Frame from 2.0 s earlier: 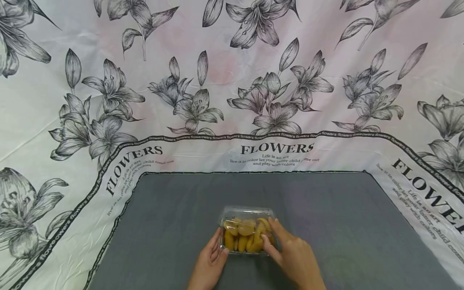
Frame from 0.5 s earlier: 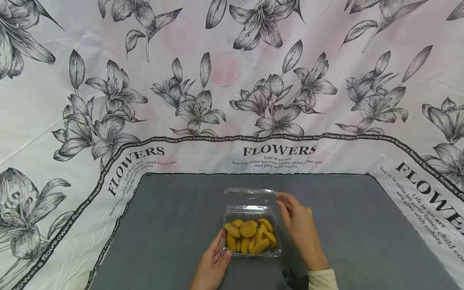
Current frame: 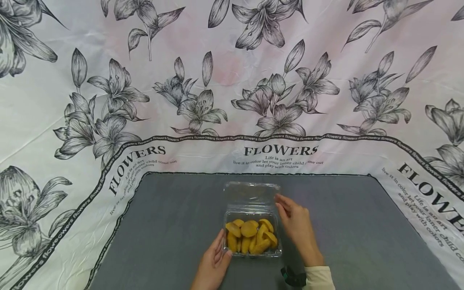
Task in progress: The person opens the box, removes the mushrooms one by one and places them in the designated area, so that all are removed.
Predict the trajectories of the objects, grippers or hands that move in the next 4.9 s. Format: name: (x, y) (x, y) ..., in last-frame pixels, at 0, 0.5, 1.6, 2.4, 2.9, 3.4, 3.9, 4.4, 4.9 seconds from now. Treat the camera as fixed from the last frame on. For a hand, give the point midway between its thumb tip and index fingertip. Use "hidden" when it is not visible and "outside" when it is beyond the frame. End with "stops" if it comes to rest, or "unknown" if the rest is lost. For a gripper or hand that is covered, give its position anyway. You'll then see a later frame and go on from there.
yellow mushroom: (265, 242) (265, 242) (265, 242) (265, 242) (265, 242) (264, 242) (267, 239) (271, 237) (283, 242)
right hand: (280, 199) (278, 201) (276, 206) (273, 228) (271, 233) (270, 234) (273, 231) (280, 227) (291, 226)

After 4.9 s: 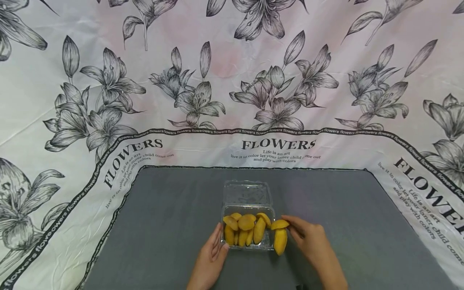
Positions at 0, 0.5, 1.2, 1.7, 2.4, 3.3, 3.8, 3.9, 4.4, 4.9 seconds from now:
yellow mushroom: (280, 236) (290, 228) (286, 212) (284, 210) stops
right hand: (288, 220) (298, 212) (294, 201) (292, 201) (295, 203) (266, 210) (246, 220) stops

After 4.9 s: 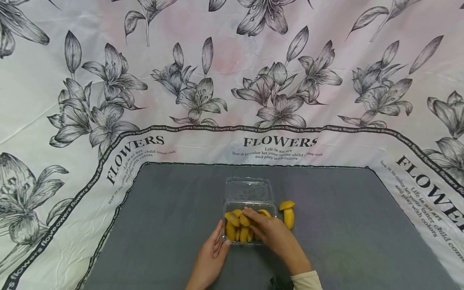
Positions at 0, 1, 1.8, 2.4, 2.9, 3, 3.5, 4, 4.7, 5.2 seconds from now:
yellow mushroom: (248, 225) (255, 224) (269, 218) (287, 212) (298, 212) (300, 212) (304, 214) stops
right hand: (250, 219) (260, 211) (273, 206) (291, 200) (301, 199) (303, 199) (306, 201) stops

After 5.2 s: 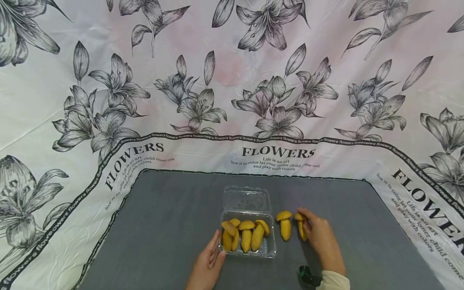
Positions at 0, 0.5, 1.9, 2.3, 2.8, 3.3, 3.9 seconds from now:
right hand: (304, 215) (306, 216) (260, 211) (240, 220) (233, 228) (232, 228) (234, 223)

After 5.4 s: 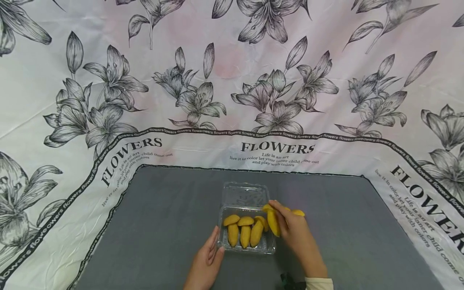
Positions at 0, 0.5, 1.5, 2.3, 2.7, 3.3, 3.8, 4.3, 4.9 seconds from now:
yellow mushroom: (273, 220) (284, 218) (312, 218) (314, 222) stops
right hand: (275, 207) (289, 204) (318, 205) (321, 210) stops

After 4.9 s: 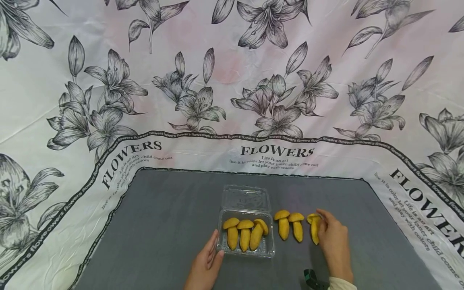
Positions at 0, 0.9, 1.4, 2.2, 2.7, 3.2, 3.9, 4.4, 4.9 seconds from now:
yellow mushroom: (257, 234) (257, 234) (257, 234) (255, 236) (253, 237) (255, 238) (256, 233) (270, 230) (284, 229)
right hand: (321, 214) (276, 212) (267, 223) (263, 226) (259, 227) (259, 227) (260, 221) (277, 215) (291, 217)

